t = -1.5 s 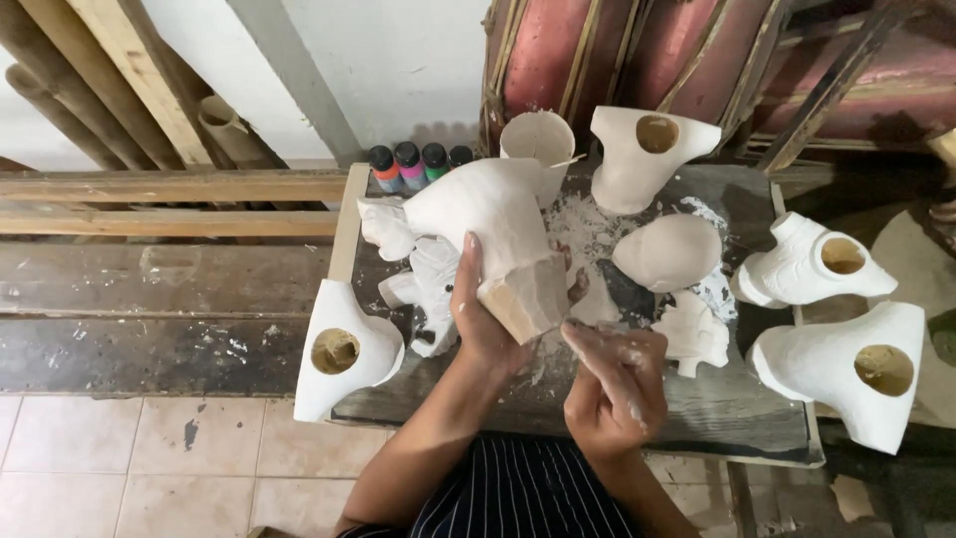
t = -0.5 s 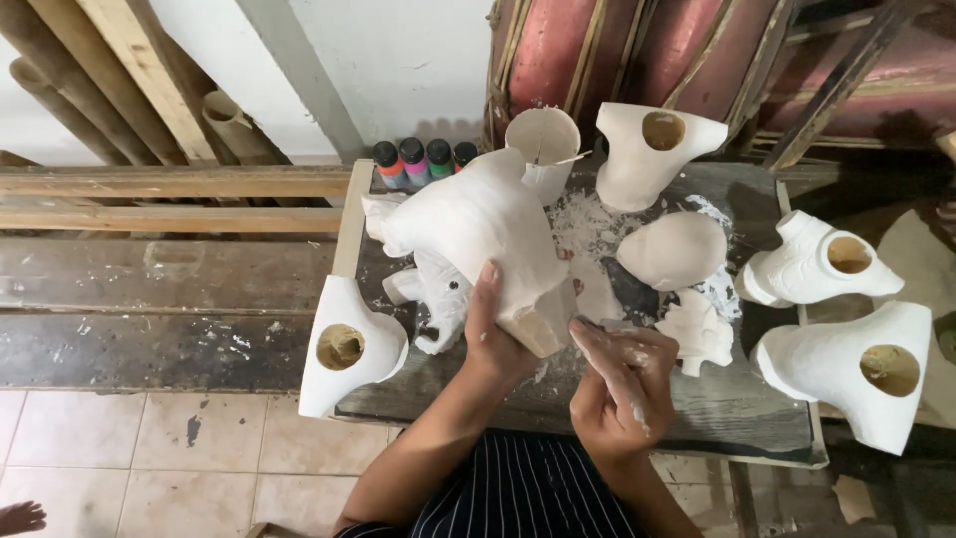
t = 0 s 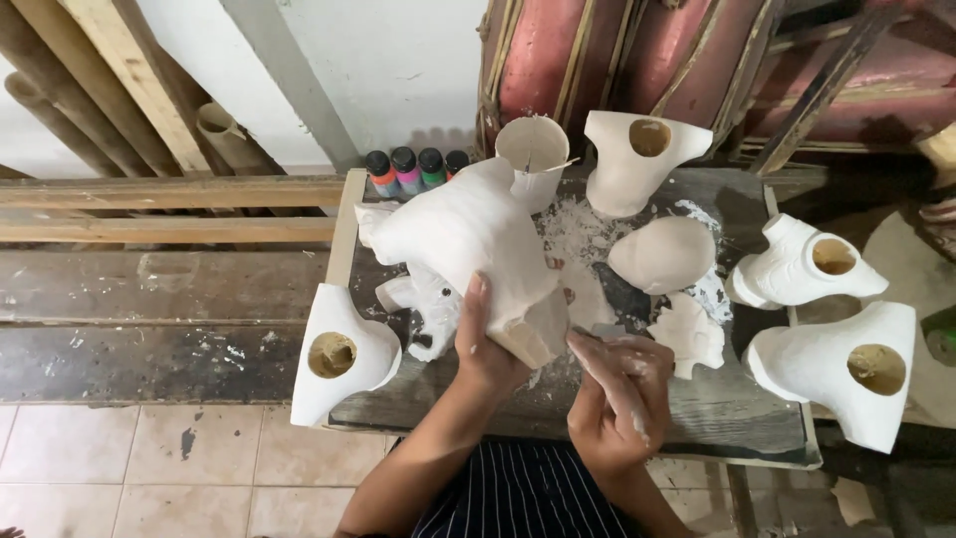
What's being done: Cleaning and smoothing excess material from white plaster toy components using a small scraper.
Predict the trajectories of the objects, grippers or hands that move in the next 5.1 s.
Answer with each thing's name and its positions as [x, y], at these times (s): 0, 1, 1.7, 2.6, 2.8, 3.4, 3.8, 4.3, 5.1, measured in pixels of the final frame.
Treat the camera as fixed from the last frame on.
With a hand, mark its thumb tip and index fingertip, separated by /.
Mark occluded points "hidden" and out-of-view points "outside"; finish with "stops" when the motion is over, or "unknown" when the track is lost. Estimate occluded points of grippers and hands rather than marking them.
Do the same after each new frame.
white plaster puppet torso: [478, 254] [492, 239] [508, 259] [500, 238] [513, 244] [524, 247] [537, 243] [527, 236] [526, 236]
small flat metal scraper: [597, 333] [624, 314] [598, 292] [602, 330] [605, 323] [603, 325] [610, 321] [602, 324] [598, 322]
left hand: [477, 284]/[529, 244] [508, 276]/[501, 221] [522, 302]/[518, 243] [549, 259]/[515, 222] [561, 266]/[527, 228] [565, 266]/[554, 234] [584, 263]/[560, 233] [592, 240]/[554, 231] [589, 251]/[539, 238]
right hand: [594, 345]/[578, 337] [627, 333]/[629, 316] [601, 313]/[600, 288] [594, 346]/[573, 339] [600, 335]/[584, 329] [621, 337]/[591, 329] [609, 335]/[592, 328] [605, 331]/[578, 328] [606, 331]/[578, 328]

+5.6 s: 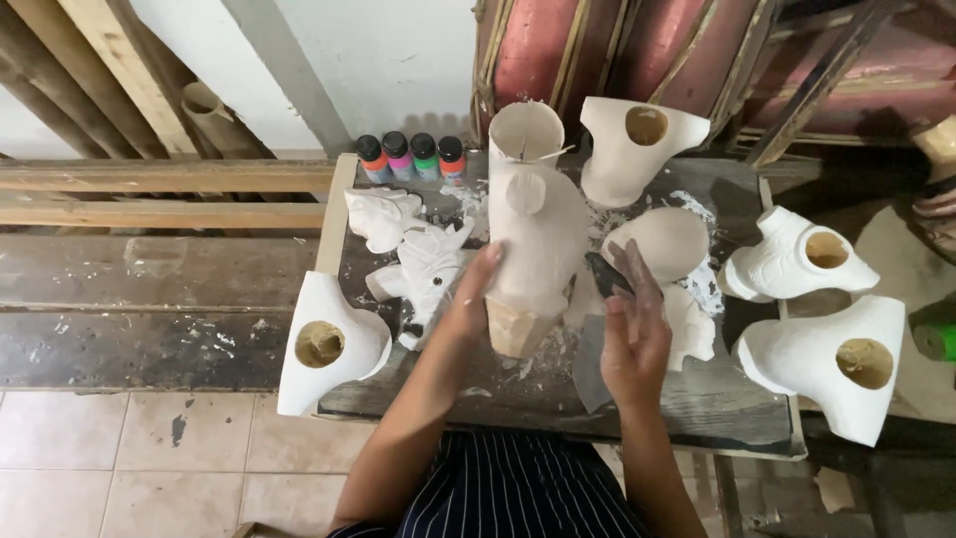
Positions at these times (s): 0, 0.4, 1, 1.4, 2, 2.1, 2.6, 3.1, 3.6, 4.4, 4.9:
white plaster puppet torso: [535, 257] [560, 293] [606, 221] [603, 232] [654, 314] [674, 302] [886, 83] [784, 16] [765, 85] [736, 152] [736, 152]
left hand: [507, 245]/[544, 246] [521, 238]/[555, 250] [591, 317]/[560, 291] [572, 299]/[563, 271] [586, 297]/[624, 276] [591, 273]/[628, 303] [633, 265]/[655, 268] [627, 249]/[637, 256] [604, 254]/[615, 254] [553, 294]/[568, 289] [540, 309]/[549, 307]
right hand: [612, 304]/[633, 251] [582, 282]/[587, 191] [586, 201]/[630, 144] [557, 237]/[596, 178] [654, 421]/[659, 295] [682, 409]/[700, 291] [898, 169]/outside [748, 135]/[812, 66] [708, 187]/[768, 132] [640, 192]/[658, 75] [631, 190]/[658, 96]

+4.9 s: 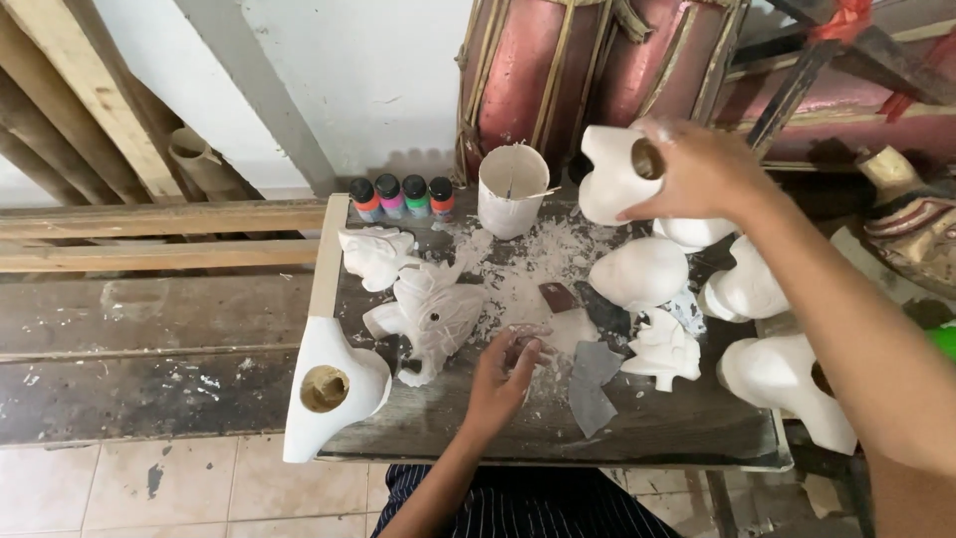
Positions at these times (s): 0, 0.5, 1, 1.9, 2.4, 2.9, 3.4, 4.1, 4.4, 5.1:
white plaster puppet torso: [621, 173] [628, 296] [520, 341] [489, 354] [510, 361] [518, 360] [517, 356] [519, 355] [520, 353] [527, 354]
small flat metal scraper: [557, 296] [557, 296] [557, 296] [557, 296] [561, 309] [587, 317] [568, 345] [573, 350] stops
left hand: [538, 340]/[546, 337] [555, 362]/[567, 313] [501, 388]/[493, 345] [473, 315]/[457, 285] [493, 309]/[503, 285] [511, 299]/[517, 292] [512, 298]/[527, 301] [520, 295]/[538, 308] stops
right hand: [617, 225]/[637, 139] [679, 296]/[631, 211] [554, 312]/[525, 292] [567, 318]/[572, 300] [555, 316]/[575, 299] [573, 325]/[583, 307] [562, 358]/[549, 345] [571, 362]/[555, 353] [569, 362]/[555, 350] [585, 352]/[564, 345]

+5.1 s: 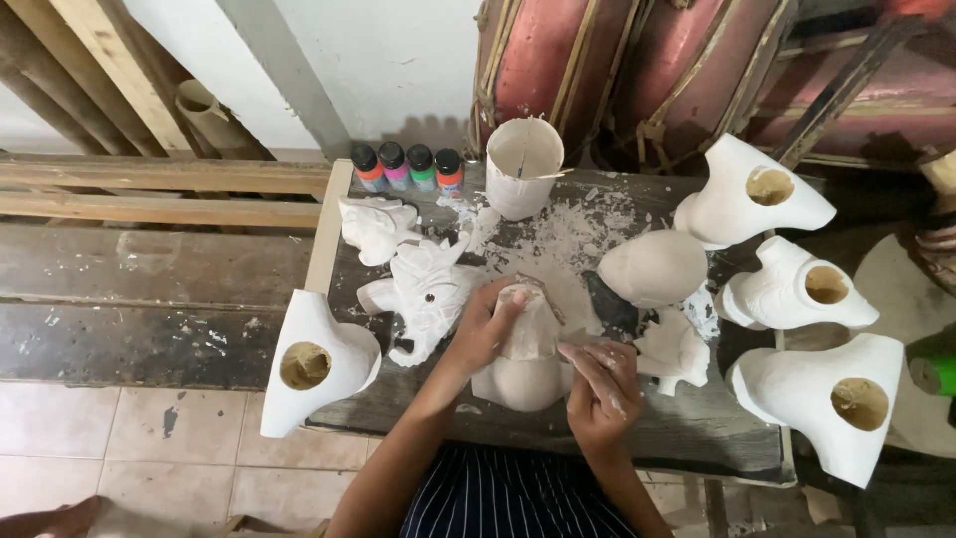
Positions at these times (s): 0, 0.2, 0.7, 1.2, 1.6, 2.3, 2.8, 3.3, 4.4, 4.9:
small flat metal scraper: [578, 345] [576, 326] [578, 343] [587, 310] [589, 301] [580, 310] [577, 313] [582, 310] [585, 304] [588, 317]
left hand: [524, 290]/[540, 306] [529, 288]/[543, 306] [520, 283]/[549, 303] [538, 285]/[563, 290] [542, 288]/[570, 296] [540, 284]/[560, 306] [532, 279]/[554, 301] [540, 274]/[544, 311] [556, 285]/[546, 320] [546, 273]/[525, 314]
right hand: [585, 354]/[563, 345] [586, 340]/[564, 332] [582, 350]/[563, 344] [595, 326]/[573, 317] [593, 317]/[573, 310] [588, 318]/[561, 317] [582, 326]/[565, 319] [575, 333]/[564, 317] [598, 321]/[575, 313] [601, 333]/[574, 324]

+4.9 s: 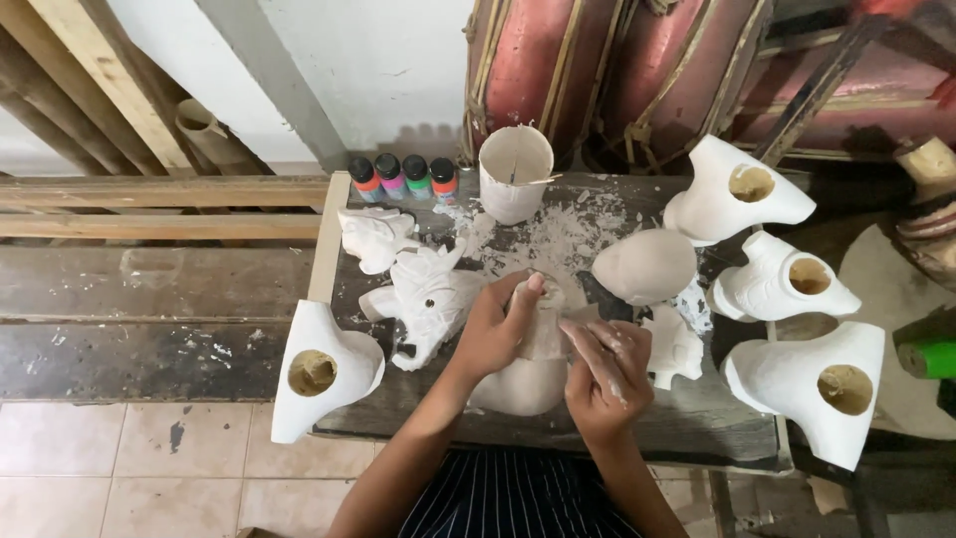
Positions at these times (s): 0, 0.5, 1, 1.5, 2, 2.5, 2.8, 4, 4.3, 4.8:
small flat metal scraper: [580, 317] [572, 331] [570, 342] [580, 324] [563, 350] [584, 331] [575, 341] [567, 350] [569, 349] [576, 350]
left hand: [538, 276]/[520, 316] [527, 269]/[518, 311] [535, 278]/[526, 314] [544, 284]/[546, 294] [530, 274]/[523, 276] [544, 282]/[546, 289] [532, 274]/[528, 311] [526, 276]/[528, 266] [532, 282]/[526, 317] [529, 281]/[518, 265]
right hand: [593, 332]/[567, 324] [566, 351]/[557, 338] [565, 366]/[551, 348] [581, 333]/[555, 330] [569, 362]/[538, 361] [585, 342]/[560, 341] [573, 360]/[561, 348] [568, 375]/[551, 360] [568, 371]/[552, 356] [572, 370]/[565, 362]

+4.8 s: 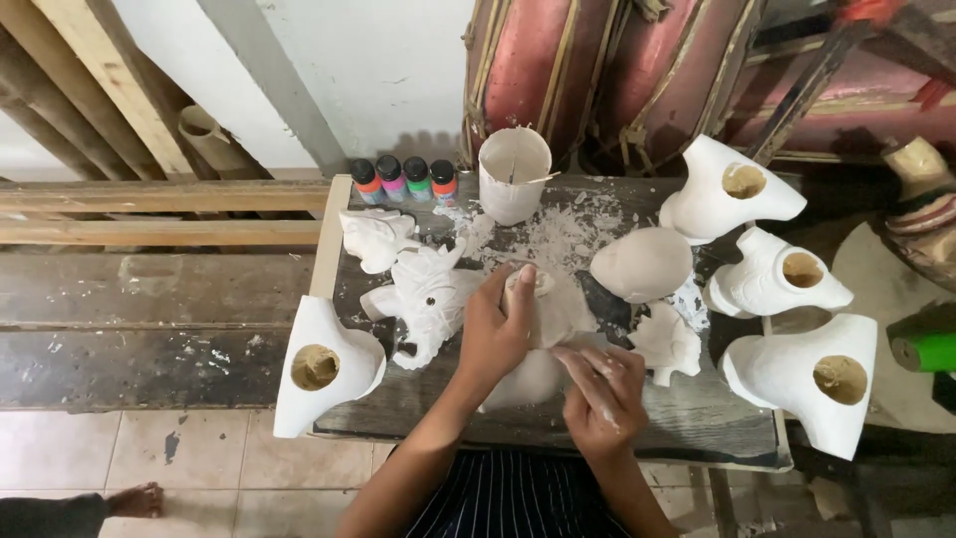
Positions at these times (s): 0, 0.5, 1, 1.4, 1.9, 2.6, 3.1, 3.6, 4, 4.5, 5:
white plaster puppet torso: [538, 341] [532, 348] [541, 345] [543, 346] [546, 338] [547, 307] [544, 313] [538, 319] [536, 325] stops
small flat metal scraper: [577, 342] [629, 347] [623, 356] [612, 365] [609, 366] [607, 375] [612, 367] stops
left hand: [530, 272]/[518, 260] [550, 309]/[538, 298] [562, 323]/[542, 308] [558, 327]/[539, 311] [561, 329]/[544, 303] [571, 313]/[547, 278] [547, 311]/[536, 285] [537, 315]/[531, 287] [531, 319]/[526, 289] [526, 318]/[524, 287] [537, 320]/[526, 298]
right hand: [573, 362]/[566, 354] [629, 361]/[630, 348] [614, 368]/[614, 354] [604, 373]/[603, 357] [601, 373]/[602, 361] [593, 372]/[598, 373] [602, 362]/[597, 361] stops

